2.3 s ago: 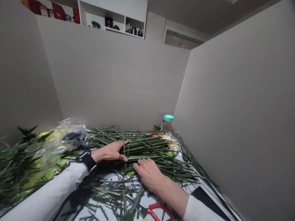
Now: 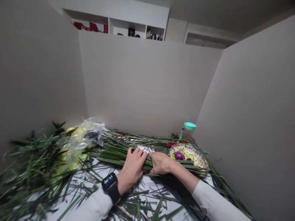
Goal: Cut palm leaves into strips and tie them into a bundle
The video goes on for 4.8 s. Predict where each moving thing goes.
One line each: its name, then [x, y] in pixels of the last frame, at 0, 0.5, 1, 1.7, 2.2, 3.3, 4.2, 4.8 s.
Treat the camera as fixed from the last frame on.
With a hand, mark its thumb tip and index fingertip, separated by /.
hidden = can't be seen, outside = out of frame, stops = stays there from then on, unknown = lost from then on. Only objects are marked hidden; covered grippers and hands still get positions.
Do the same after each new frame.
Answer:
bundle of green palm leaf strips: [147, 163] [154, 157] [153, 160] [162, 150] [167, 139] [154, 148] [145, 151] [147, 137]
left hand: [142, 167]/[146, 159] [144, 162]/[152, 148] [152, 172]/[154, 171] [103, 136]/[101, 131] [111, 136]/[110, 134] [150, 135]/[151, 133] [137, 134]/[140, 133] [150, 130]/[152, 127]
right hand: [146, 172]/[146, 160] [149, 161]/[149, 155] [148, 162]/[148, 156] [162, 157]/[160, 150] [166, 146]/[165, 139] [164, 156]/[156, 140] [147, 166]/[149, 134] [152, 154]/[154, 143]

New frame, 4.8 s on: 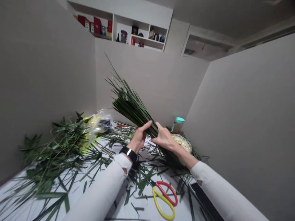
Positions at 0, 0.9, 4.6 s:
bundle of green palm leaf strips: [147, 125] [113, 91] hidden
left hand: [149, 119]/[151, 118] [134, 99]/[138, 100] unknown
right hand: [150, 136]/[151, 129] [140, 120]/[137, 103] [168, 131]/[168, 127]

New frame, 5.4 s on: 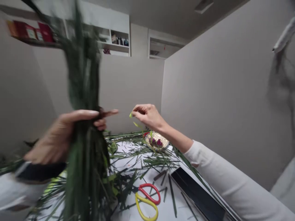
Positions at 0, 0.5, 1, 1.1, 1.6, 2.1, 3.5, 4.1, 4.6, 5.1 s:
bundle of green palm leaf strips: hidden [107, 125] [83, 131] [78, 132] [72, 126] [71, 119] hidden [94, 113] [72, 149] [92, 151]
lime green ribbon: [134, 119] [135, 111] [132, 112] [128, 121] [139, 128] [133, 132] [124, 118] [124, 110] [116, 125] [118, 141]
right hand: [133, 112]/[132, 116] [134, 109]/[130, 113] [147, 112]/[146, 118] [139, 122]/[138, 131] [144, 121]/[147, 124] [149, 122]/[148, 119] [154, 133]/[153, 129] [154, 131]/[152, 129] [178, 102]/[171, 114] [131, 154]/[135, 160]

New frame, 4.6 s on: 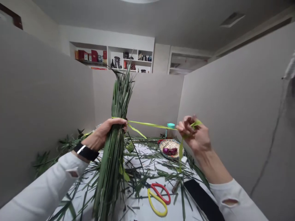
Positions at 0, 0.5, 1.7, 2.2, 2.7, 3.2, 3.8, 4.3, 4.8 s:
bundle of green palm leaf strips: [116, 135] [122, 141] [129, 182] stops
lime green ribbon: [143, 125] [141, 139] [150, 154] [147, 157] [145, 160] [145, 162] [142, 161] [145, 162] [142, 172]
left hand: [127, 120]/[127, 125] [138, 128]/[136, 124] [149, 162]/[150, 161] unknown
right hand: [193, 112]/[186, 122] [150, 149]/[153, 154] [150, 133]/[153, 137] [138, 127]/[139, 124] [142, 157]/[141, 154] [147, 156]/[147, 154] [142, 165]/[142, 165] [141, 158]/[141, 155] [153, 166]/[150, 169]

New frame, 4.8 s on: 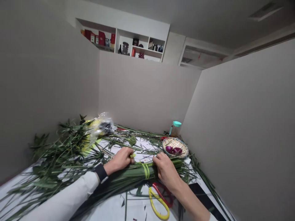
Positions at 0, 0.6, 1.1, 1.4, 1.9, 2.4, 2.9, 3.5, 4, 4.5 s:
bundle of green palm leaf strips: [131, 176] [131, 176] [131, 176] [131, 176] [131, 176] [131, 176] [131, 176] [123, 158] [154, 102] [129, 115]
lime green ribbon: [145, 168] [146, 168] [148, 169] [147, 169] [142, 176] [147, 173] [148, 169] [151, 162] [167, 123] [144, 128]
left hand: [139, 157]/[138, 153] [150, 156]/[150, 153] [153, 163]/[153, 160] [150, 161]/[150, 161] [149, 163]/[149, 159] [149, 161]/[149, 157] [144, 165]/[141, 165] [137, 160]/[146, 153] [135, 134]/[133, 125] [143, 113]/[145, 113]
right hand: [157, 163]/[153, 167] [156, 160]/[153, 161] [151, 154]/[148, 151] [153, 160]/[150, 164] [149, 169]/[146, 172] [143, 158]/[142, 153] [150, 156]/[150, 150] [153, 167]/[151, 151] [164, 126]/[167, 122] [151, 134]/[149, 118]

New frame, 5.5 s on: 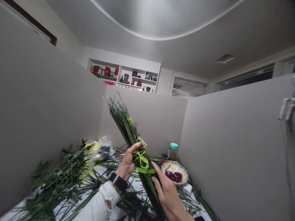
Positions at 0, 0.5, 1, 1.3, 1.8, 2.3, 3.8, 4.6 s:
bundle of green palm leaf strips: [137, 153] [129, 148] [127, 145] [124, 139] [115, 127] [117, 127] [104, 114] [112, 122]
lime green ribbon: [141, 158] [132, 150] [129, 143] [127, 140] [122, 134] [123, 137] [107, 119] [116, 129]
left hand: [138, 140]/[141, 140] [130, 136]/[132, 135] [126, 131]/[129, 131] [126, 128]/[128, 128] [121, 119]/[123, 119] [123, 122]/[126, 124] [110, 106]/[110, 106] [118, 118]/[119, 118]
right hand: [155, 176]/[151, 161] [164, 197]/[160, 182] [179, 193]/[175, 196] [187, 192]/[189, 204] [185, 195]/[182, 180] [174, 183]/[173, 182] [198, 205]/[198, 198] [171, 188]/[173, 194]

